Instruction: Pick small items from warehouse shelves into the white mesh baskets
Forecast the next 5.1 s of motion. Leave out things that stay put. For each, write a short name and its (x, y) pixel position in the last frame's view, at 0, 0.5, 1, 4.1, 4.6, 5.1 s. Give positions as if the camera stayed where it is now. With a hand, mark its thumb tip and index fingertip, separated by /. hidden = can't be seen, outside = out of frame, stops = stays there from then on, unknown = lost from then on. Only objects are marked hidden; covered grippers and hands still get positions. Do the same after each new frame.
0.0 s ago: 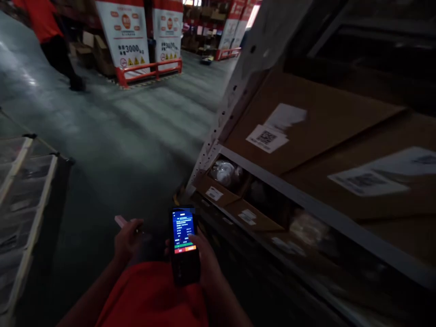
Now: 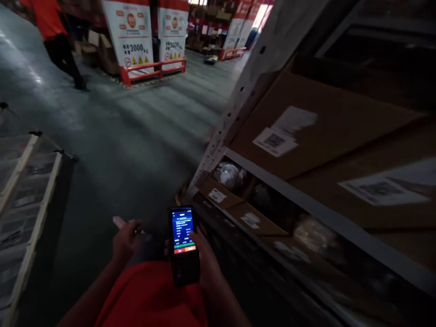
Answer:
black handheld barcode scanner: (183, 244) (142, 199) (109, 182) hidden hidden outside
bunch of slim pink boxes: (126, 226) (91, 198) outside outside outside outside
left hand: (139, 228)/(142, 222) (104, 201)/(103, 194) (1, 170)/outside outside outside outside
right hand: (187, 231)/(178, 227) (146, 183)/(140, 193) (108, 171)/(106, 181) unknown

